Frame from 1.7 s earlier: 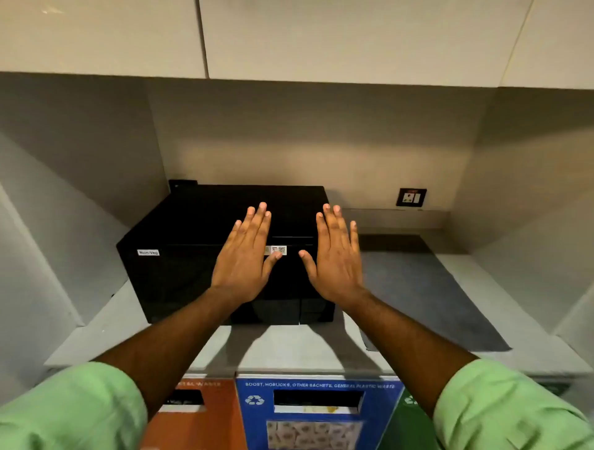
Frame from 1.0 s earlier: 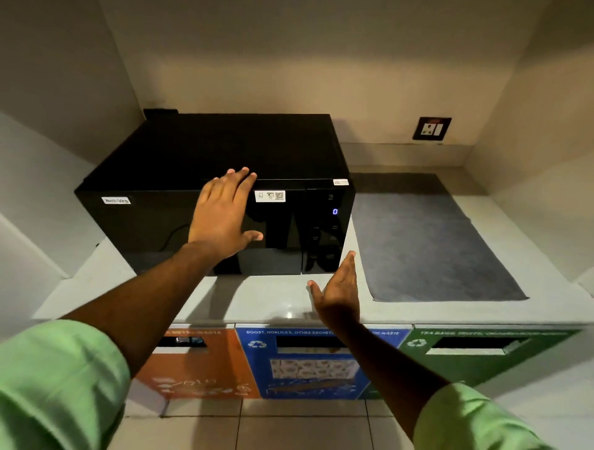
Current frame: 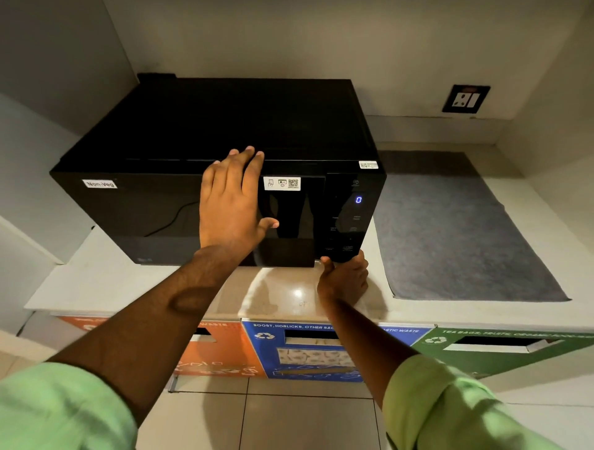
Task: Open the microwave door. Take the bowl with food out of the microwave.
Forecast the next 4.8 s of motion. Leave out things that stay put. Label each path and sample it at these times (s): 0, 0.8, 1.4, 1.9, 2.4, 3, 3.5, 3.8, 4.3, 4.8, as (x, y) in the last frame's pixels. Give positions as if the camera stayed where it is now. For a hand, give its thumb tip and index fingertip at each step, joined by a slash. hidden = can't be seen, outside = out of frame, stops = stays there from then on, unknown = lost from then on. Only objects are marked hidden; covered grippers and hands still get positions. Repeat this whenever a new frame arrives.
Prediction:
black microwave door: (195, 220) (202, 255) (162, 302) (83, 351) (18, 295) stops
small glass bowl of yellow food: hidden (233, 187) (233, 187) (233, 187) (233, 187) (233, 187) (233, 187) (233, 187) (237, 187) (235, 216)
left hand: (275, 221)/(252, 154) (239, 154)/(233, 180) (161, 189)/(109, 170) (120, 192)/(65, 181) (93, 211)/(42, 185) (165, 236)/(137, 211) (189, 189)/(194, 188) (202, 174)/(207, 173) (214, 176)/(224, 171) (206, 204)/(220, 198)
right hand: (323, 256)/(355, 255) (335, 244)/(364, 224) (329, 193)/(374, 146) (257, 209)/(282, 152) (243, 219)/(271, 159) (219, 239)/(250, 208) (259, 185)/(261, 185) (251, 171)/(252, 171) (249, 170)/(240, 168) (250, 199)/(238, 192)

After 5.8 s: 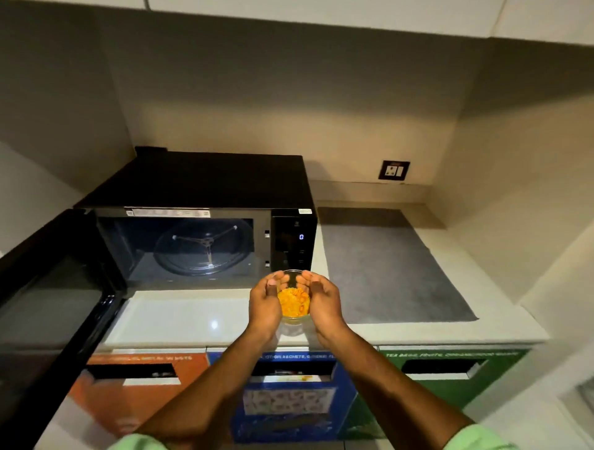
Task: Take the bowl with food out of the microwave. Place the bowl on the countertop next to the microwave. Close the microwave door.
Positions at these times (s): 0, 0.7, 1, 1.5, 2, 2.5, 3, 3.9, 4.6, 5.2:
black microwave door: (46, 311) (46, 311) (46, 311) (46, 311) (46, 311) (46, 311) (46, 311) (46, 311) (44, 360) (169, 310)
small glass bowl of yellow food: (294, 297) (385, 278) (392, 263) (385, 254) stops
left hand: (276, 280)/(288, 276) (372, 268)/(372, 274) (388, 268)/(391, 269) (375, 248)/(379, 247) (372, 245)/(373, 248) (367, 256)/(365, 268) (339, 280)/(323, 277) outside (25, 295)/(32, 261) (191, 253)/(185, 227)
right hand: (313, 280)/(303, 276) (401, 262)/(391, 265) (407, 253)/(402, 251) (401, 256)/(396, 252) (407, 253)/(402, 248) (385, 277)/(385, 276) (342, 296)/(340, 282) (258, 219)/(259, 195) (268, 212)/(274, 196) (267, 223)/(274, 203)

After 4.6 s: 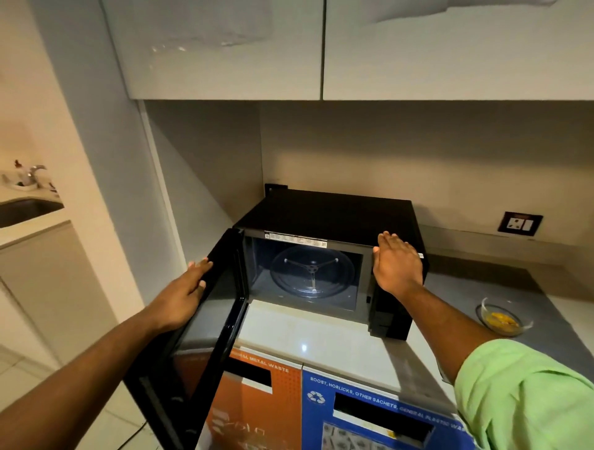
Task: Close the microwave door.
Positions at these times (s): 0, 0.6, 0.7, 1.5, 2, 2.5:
black microwave door: (197, 334) (285, 319) (289, 305) (302, 276) stops
left hand: (207, 283)/(212, 260) (315, 274)/(309, 252) (330, 270)/(324, 247) (359, 249)/(342, 227) (359, 247)/(342, 225) (354, 265)/(345, 236)
right hand: (377, 250)/(383, 236) (376, 259)/(383, 242) (377, 255)/(383, 241) (372, 257)/(382, 239) (372, 255)/(382, 239) (370, 265)/(384, 238)

